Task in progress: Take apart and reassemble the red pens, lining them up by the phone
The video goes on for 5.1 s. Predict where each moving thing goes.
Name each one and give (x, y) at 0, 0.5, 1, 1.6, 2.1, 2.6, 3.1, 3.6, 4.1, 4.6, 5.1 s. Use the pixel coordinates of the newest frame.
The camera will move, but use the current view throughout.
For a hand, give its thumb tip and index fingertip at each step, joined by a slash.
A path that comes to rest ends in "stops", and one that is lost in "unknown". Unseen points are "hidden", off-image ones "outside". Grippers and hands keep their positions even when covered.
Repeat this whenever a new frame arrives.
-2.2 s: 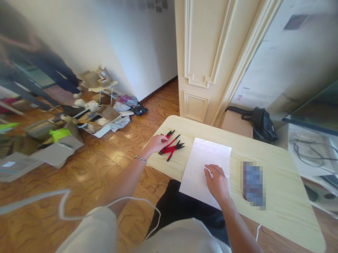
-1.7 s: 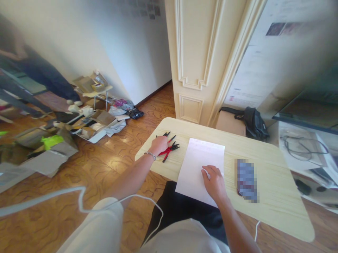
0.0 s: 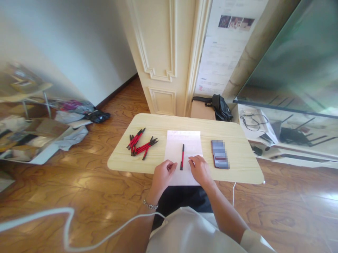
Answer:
left hand: (177, 164)/(176, 169) (177, 166)/(176, 170) (179, 157)/(180, 158) (185, 155)/(183, 158) (183, 154)/(185, 162) (183, 155)/(186, 161) (183, 155)/(185, 159) (183, 157)/(185, 158) (184, 157)/(185, 157) stops
right hand: (192, 161)/(189, 159) (181, 149)/(187, 151) (183, 147)/(185, 151) (182, 144)/(180, 148) (184, 143)/(179, 148) (183, 145)/(180, 147) stops

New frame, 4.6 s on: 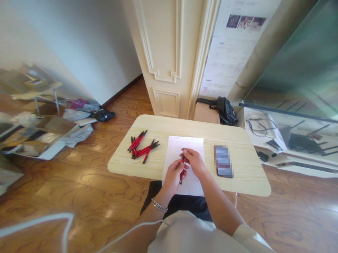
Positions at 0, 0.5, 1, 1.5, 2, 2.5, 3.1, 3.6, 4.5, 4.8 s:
red pen barrel: (182, 173) (182, 173) (182, 173) (179, 176) (168, 179) (171, 177) (173, 178) (175, 177) (177, 181) (179, 177)
black pen grip tip: (184, 154) (184, 153) (184, 152) (185, 145) (174, 149) (178, 151) stops
thin pen ink refill: hidden hidden hidden (181, 157) (166, 159) (170, 157) (173, 159) (175, 159) (185, 154) (185, 154)
left hand: (186, 163)/(186, 161) (185, 163)/(186, 161) (184, 163)/(186, 160) (182, 167)/(183, 162) (170, 168)/(172, 163) (173, 166)/(175, 162) (176, 168)/(178, 164) (179, 167)/(180, 163) (180, 168)/(182, 167) (181, 165)/(182, 168)
right hand: (185, 151)/(182, 151) (184, 151)/(182, 151) (183, 153)/(182, 151) (184, 143)/(183, 142) (173, 150)/(175, 152) (175, 151)/(176, 156) (182, 151)/(183, 155) (181, 153)/(180, 158) (185, 151)/(186, 153) (182, 156)/(180, 158)

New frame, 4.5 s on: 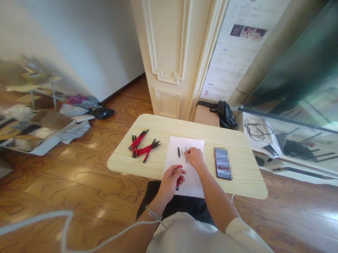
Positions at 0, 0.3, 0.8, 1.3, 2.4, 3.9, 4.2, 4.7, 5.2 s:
red pen barrel: (178, 181) (179, 178) (183, 175) (183, 179) (191, 161) (195, 157) (194, 157) (193, 156) (182, 162)
left hand: (182, 168)/(183, 167) (183, 166)/(183, 168) (185, 163)/(185, 169) (186, 165)/(184, 171) (186, 161)/(184, 162) (185, 165)/(185, 168) (190, 168)/(189, 170) (189, 167)/(188, 163) (186, 164)/(185, 160)
right hand: (186, 152)/(187, 154) (183, 156)/(181, 159) (186, 160)/(182, 162) (189, 153)/(188, 154) (192, 159)/(192, 159) (199, 154)/(196, 156) (194, 152)/(196, 155) (194, 152)/(193, 155) (192, 154)/(189, 156)

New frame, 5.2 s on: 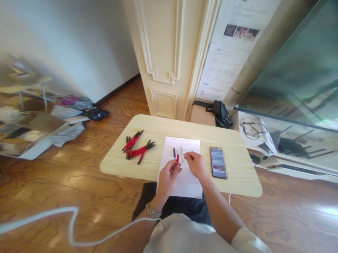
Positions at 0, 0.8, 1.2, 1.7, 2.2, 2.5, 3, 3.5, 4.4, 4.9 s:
thin pen ink refill: (182, 155) (182, 155) (182, 155) (182, 155) (181, 151) (184, 148) (184, 151) (181, 156) (179, 156) (175, 157)
right hand: (186, 155)/(184, 157) (185, 152)/(183, 150) (183, 156)/(181, 155) (186, 153)/(184, 152) (183, 152)/(184, 153) (185, 148)/(184, 147) (186, 147)/(185, 146) (182, 156)/(180, 159) (180, 158)/(179, 159) (179, 152)/(178, 151)

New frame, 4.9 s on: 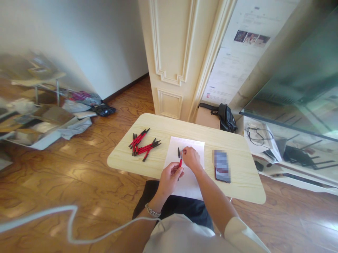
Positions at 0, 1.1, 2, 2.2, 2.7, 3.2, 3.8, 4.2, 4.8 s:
red pen barrel: (180, 166) (183, 167) (180, 166) (178, 166) (181, 167) (183, 168) (183, 167) (183, 172) (183, 170)
black pen grip tip: (178, 153) (178, 153) (178, 153) (179, 151) (193, 143) (192, 145) (188, 155) stops
small pen spring: (183, 151) (190, 149) (184, 155) hidden hidden hidden hidden hidden hidden
right hand: (183, 152)/(183, 151) (193, 146)/(192, 145) (185, 153)/(183, 152) (179, 151)/(181, 150) (195, 141)/(194, 140) (194, 143)/(195, 141) (189, 153)/(189, 151) (190, 155)/(188, 154) (186, 156)/(187, 158)

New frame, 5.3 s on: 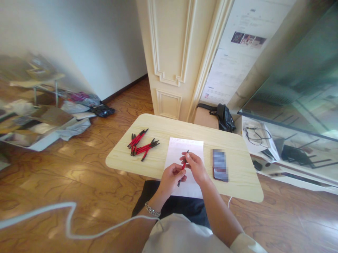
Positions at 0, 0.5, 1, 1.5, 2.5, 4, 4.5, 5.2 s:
red pen barrel: (182, 173) (181, 174) (182, 175) (182, 175) (182, 178) (210, 152) stops
black pen grip tip: (186, 157) (186, 159) (186, 159) (185, 159) (184, 162) (199, 158) (198, 160) (199, 155)
left hand: (186, 170)/(184, 170) (186, 173)/(182, 173) (186, 173)/(183, 173) (186, 172)/(186, 171) (186, 175)/(185, 174) (188, 167)/(187, 165) (183, 167)/(182, 165) (188, 154)/(191, 150)
right hand: (188, 155)/(183, 155) (183, 157)/(186, 161) (186, 156)/(185, 156) (188, 155)/(184, 155) (184, 159)/(182, 160) (216, 145)/(210, 147) (218, 145)/(210, 151) (214, 142)/(209, 146)

